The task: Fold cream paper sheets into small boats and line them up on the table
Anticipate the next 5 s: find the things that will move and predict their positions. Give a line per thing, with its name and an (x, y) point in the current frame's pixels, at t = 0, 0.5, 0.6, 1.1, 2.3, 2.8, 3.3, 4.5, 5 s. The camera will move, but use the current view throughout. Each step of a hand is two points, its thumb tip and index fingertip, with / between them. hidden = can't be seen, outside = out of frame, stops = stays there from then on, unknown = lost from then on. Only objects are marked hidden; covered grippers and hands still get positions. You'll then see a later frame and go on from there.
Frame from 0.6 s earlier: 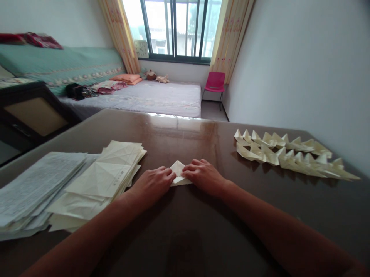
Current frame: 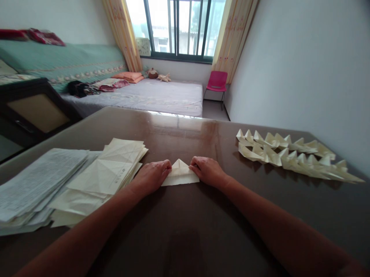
left hand: (170, 169)/(169, 172) (173, 174)/(177, 169) (179, 182)/(185, 175) (172, 183)/(176, 176) (176, 181)/(178, 180) (173, 180)/(176, 178) (176, 178)/(178, 178) (178, 181)/(182, 179) (178, 181)/(181, 180)
right hand: (191, 167)/(192, 168) (190, 167)/(193, 168) (191, 167)/(193, 167) (191, 167)/(193, 167) (189, 172)/(193, 169) (188, 176)/(190, 170) stops

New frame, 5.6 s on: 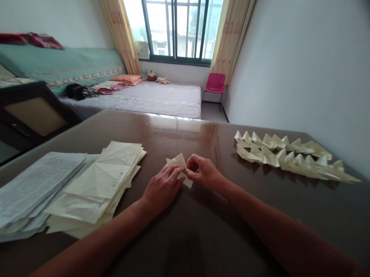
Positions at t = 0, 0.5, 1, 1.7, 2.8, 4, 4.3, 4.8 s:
folded cream paper sheet: (181, 169) (184, 170) (184, 169) (186, 168) stops
left hand: (182, 179)/(185, 172) (177, 168)/(178, 162) (183, 183)/(183, 177) (175, 170)/(174, 172) (178, 178)/(190, 170) (173, 180)/(179, 173) (173, 178)/(176, 173) (182, 173)/(189, 161)
right hand: (186, 172)/(188, 171) (188, 177)/(185, 165) (194, 177)/(189, 176) (199, 166)/(197, 168) (198, 165)/(200, 165) (205, 182)/(198, 174) (203, 165)/(205, 166) (200, 172)/(200, 171)

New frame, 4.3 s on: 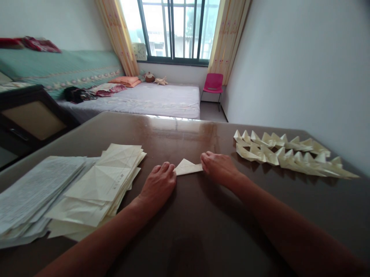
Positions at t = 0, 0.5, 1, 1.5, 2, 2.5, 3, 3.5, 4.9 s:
left hand: (174, 178)/(177, 174) (183, 174)/(189, 161) (182, 180)/(187, 172) (182, 178)/(188, 170) (181, 178)/(188, 169) (180, 172)/(183, 159) (180, 172)/(180, 156) (180, 173)/(180, 155) (172, 166)/(172, 161)
right hand: (204, 165)/(205, 166) (201, 172)/(200, 171) (200, 174)/(203, 168) (201, 172)/(200, 174) (199, 171)/(200, 175) (198, 169)/(200, 168) (196, 172)/(199, 168) (196, 174)/(197, 169) (200, 164)/(200, 161)

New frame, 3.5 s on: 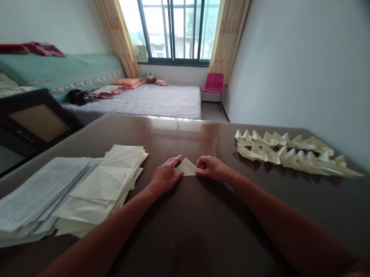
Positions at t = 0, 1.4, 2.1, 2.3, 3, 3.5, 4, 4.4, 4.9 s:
folded cream paper sheet: (187, 168) (190, 163) (188, 170) (183, 171) (179, 174) (181, 175) (183, 174) (188, 171) (191, 173)
left hand: (182, 173)/(182, 156) (173, 166)/(174, 161) (175, 173)/(177, 163) (175, 174)/(178, 163) (173, 174)/(176, 171) (175, 180)/(178, 175) (178, 174)/(174, 175) (178, 174)/(175, 174) (177, 170)/(176, 173)
right hand: (198, 174)/(198, 169) (201, 164)/(201, 161) (195, 172)/(190, 166) (186, 172)/(180, 166) (186, 175)/(185, 177) (186, 174)/(185, 176) (187, 173)/(185, 170) (188, 176)/(188, 158) (191, 174)/(193, 170)

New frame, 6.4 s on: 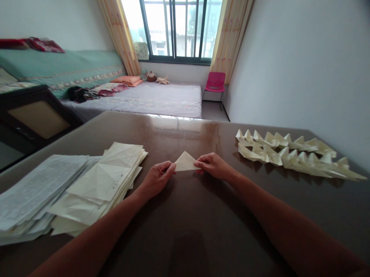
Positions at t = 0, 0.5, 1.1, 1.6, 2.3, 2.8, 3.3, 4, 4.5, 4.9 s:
folded cream paper sheet: (186, 163) (184, 165) (186, 172) (186, 177) stops
left hand: (177, 165)/(172, 176) (176, 163)/(176, 172) (183, 171)/(186, 160) (182, 174)/(185, 157) (178, 178)/(183, 179) (180, 183)/(185, 180) (182, 183)/(188, 179) (183, 182)/(186, 181) (181, 175)/(181, 177) (178, 175)/(179, 172)
right hand: (194, 164)/(196, 171) (191, 165)/(196, 173) (186, 172)/(188, 169) (189, 173)/(184, 167) (200, 174)/(192, 176) (192, 173)/(183, 167) (195, 173)/(186, 169) (194, 188)/(190, 179) (192, 170)/(191, 173) (189, 167)/(192, 170)

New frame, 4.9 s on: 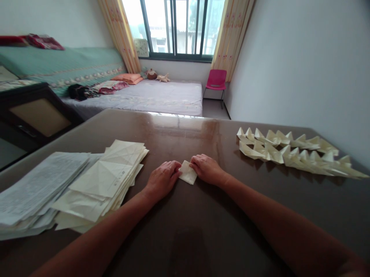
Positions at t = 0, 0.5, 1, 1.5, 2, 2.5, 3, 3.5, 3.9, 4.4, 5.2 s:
folded cream paper sheet: (187, 173) (187, 174) (189, 174) (189, 173) (188, 173) (189, 173) (190, 165) (191, 171) stops
left hand: (179, 172)/(179, 170) (181, 170)/(185, 164) (181, 178)/(188, 170) (181, 178)/(186, 170) (176, 179)/(179, 174) (182, 173)/(182, 163) (180, 167)/(180, 166) (185, 179)/(186, 180) (183, 169)/(186, 162) (185, 175)/(191, 169) (176, 181)/(183, 173)
right hand: (190, 165)/(193, 167) (191, 166)/(192, 164) (192, 167)/(192, 168) (203, 177)/(195, 167) (197, 168)/(198, 167) (190, 170)/(190, 167) (190, 168)/(192, 166) (199, 175)/(194, 175) (196, 166)/(196, 166) (195, 166)/(196, 165) (204, 179)/(203, 180)

